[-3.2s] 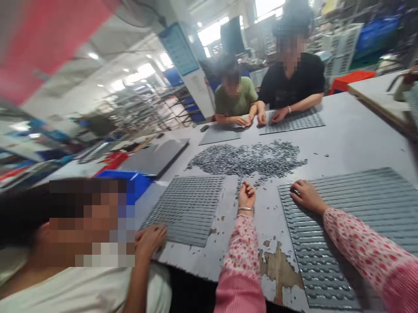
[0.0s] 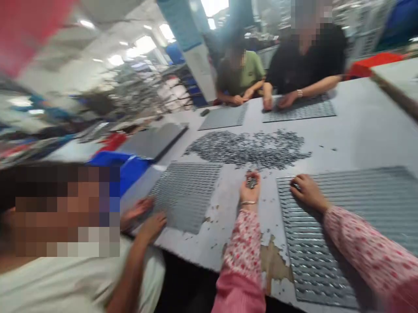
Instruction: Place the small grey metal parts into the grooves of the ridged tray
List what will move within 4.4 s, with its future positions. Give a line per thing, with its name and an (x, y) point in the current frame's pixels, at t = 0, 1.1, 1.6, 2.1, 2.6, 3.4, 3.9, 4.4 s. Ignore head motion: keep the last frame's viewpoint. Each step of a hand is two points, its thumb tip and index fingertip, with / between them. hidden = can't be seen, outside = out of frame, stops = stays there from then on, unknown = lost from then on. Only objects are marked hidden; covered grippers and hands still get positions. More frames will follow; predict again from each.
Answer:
handful of small grey metal parts: (251, 182) (269, 194) (267, 198) (269, 197) stops
left hand: (244, 177)/(248, 173) (264, 189)/(266, 183) (267, 189)/(267, 188) (266, 189)/(266, 187) (265, 189)/(266, 187) (267, 189)/(270, 184) stops
right hand: (293, 189)/(293, 186) (278, 192)/(279, 193) (286, 188)/(285, 189) (280, 185)/(279, 186) (275, 182)/(275, 184) (269, 190)/(268, 189) (270, 189)/(269, 189) (278, 181)/(276, 182)

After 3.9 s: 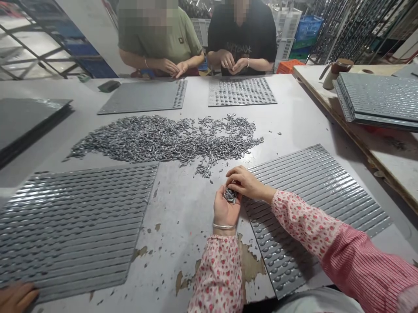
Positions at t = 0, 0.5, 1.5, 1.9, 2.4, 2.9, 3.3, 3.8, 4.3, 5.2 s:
handful of small grey metal parts: (229, 195) (230, 194) (230, 198) (224, 197) (228, 196) (261, 249) (275, 278) (277, 285) (280, 288) (275, 277)
left hand: (224, 185)/(228, 182) (226, 185)/(228, 180) (229, 184)/(228, 183) (223, 186)/(224, 182) (227, 185)/(227, 183) (261, 227)/(258, 224) (285, 267)/(280, 260) (275, 264)/(275, 259) (278, 265)/(275, 262) (271, 256)/(272, 255)
right hand: (228, 186)/(227, 186) (236, 175)/(234, 176) (231, 183)/(231, 183) (239, 171)/(238, 171) (238, 170)/(239, 170) (278, 225)/(277, 224) (292, 264)/(290, 263) (276, 229)/(274, 231) (271, 228)/(271, 231) (268, 222)/(271, 224)

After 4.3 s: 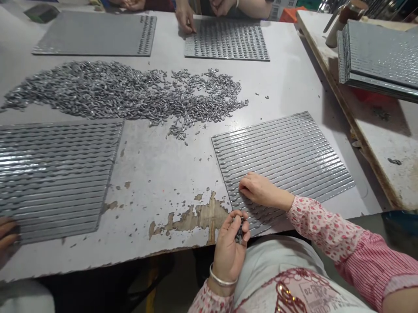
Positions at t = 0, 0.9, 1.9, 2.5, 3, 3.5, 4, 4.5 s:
handful of small grey metal parts: (239, 234) (237, 226) (237, 225) (237, 227) (242, 225) (239, 219) (243, 229) (244, 232)
left hand: (240, 217)/(240, 215) (235, 210)/(237, 210) (236, 210)/(238, 204) (238, 212)/(238, 206) (242, 212)/(241, 208) (246, 211)/(243, 211) stops
right hand: (242, 189)/(242, 192) (239, 184)/(243, 186) (246, 186)/(244, 189) (238, 181)/(240, 182) (238, 181)/(241, 182) (252, 213)/(251, 210) (252, 187)/(250, 188) (250, 188)/(251, 190)

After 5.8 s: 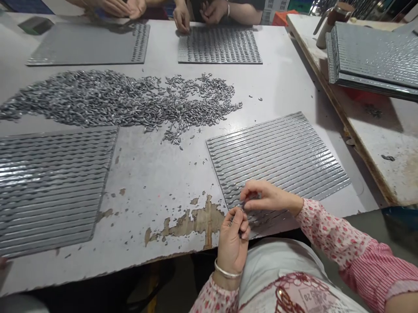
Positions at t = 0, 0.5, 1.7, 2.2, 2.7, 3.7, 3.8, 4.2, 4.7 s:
right hand: (244, 205)/(242, 201) (240, 181)/(243, 183) (238, 177)/(236, 180) (231, 181)/(232, 182) (232, 186)/(233, 186) (242, 173)/(241, 175) (242, 172)/(240, 175) (238, 178)/(239, 179) (236, 182)/(239, 183)

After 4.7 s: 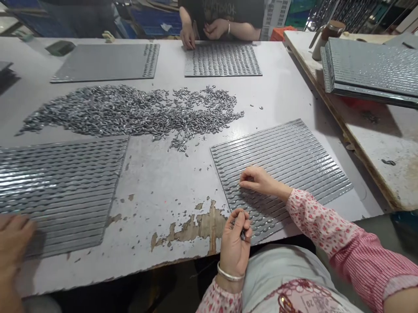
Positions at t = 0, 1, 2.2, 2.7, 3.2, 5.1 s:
handful of small grey metal parts: (243, 233) (239, 229) (239, 223) (237, 227) (231, 224) hidden
left hand: (242, 213)/(241, 212) (237, 210)/(237, 207) (238, 210)/(237, 205) (236, 207)/(235, 207) (229, 209)/(230, 205) (232, 212)/(232, 216)
right hand: (240, 187)/(242, 187) (234, 178)/(237, 179) (242, 175)/(244, 176) (240, 207)/(238, 204) (232, 177)/(231, 179) (239, 214)/(238, 218)

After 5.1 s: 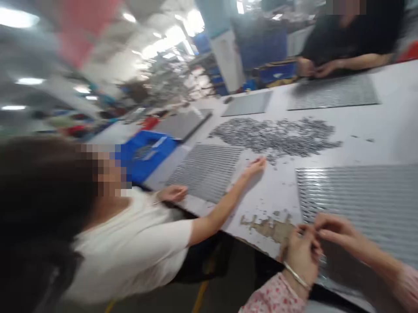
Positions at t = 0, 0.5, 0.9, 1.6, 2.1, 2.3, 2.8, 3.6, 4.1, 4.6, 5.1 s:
handful of small grey metal parts: hidden (306, 240) (307, 243) (306, 230) (304, 235) (304, 237) (304, 236) hidden hidden hidden (308, 239)
left hand: (312, 226)/(309, 232) (307, 222)/(309, 225) (308, 225)/(309, 226) (303, 217)/(305, 212) (304, 221)/(306, 217) (305, 224)/(306, 222) (307, 225)/(307, 220) (306, 230)/(305, 229) (302, 234)/(297, 234) (331, 241)/(327, 242) (308, 225)/(309, 220)
right hand: (319, 234)/(317, 237) (328, 199)/(327, 202) (325, 198)/(322, 200) (319, 203)/(317, 205) (311, 193)/(311, 194) (312, 193)/(313, 195) (313, 194)/(315, 196) unknown

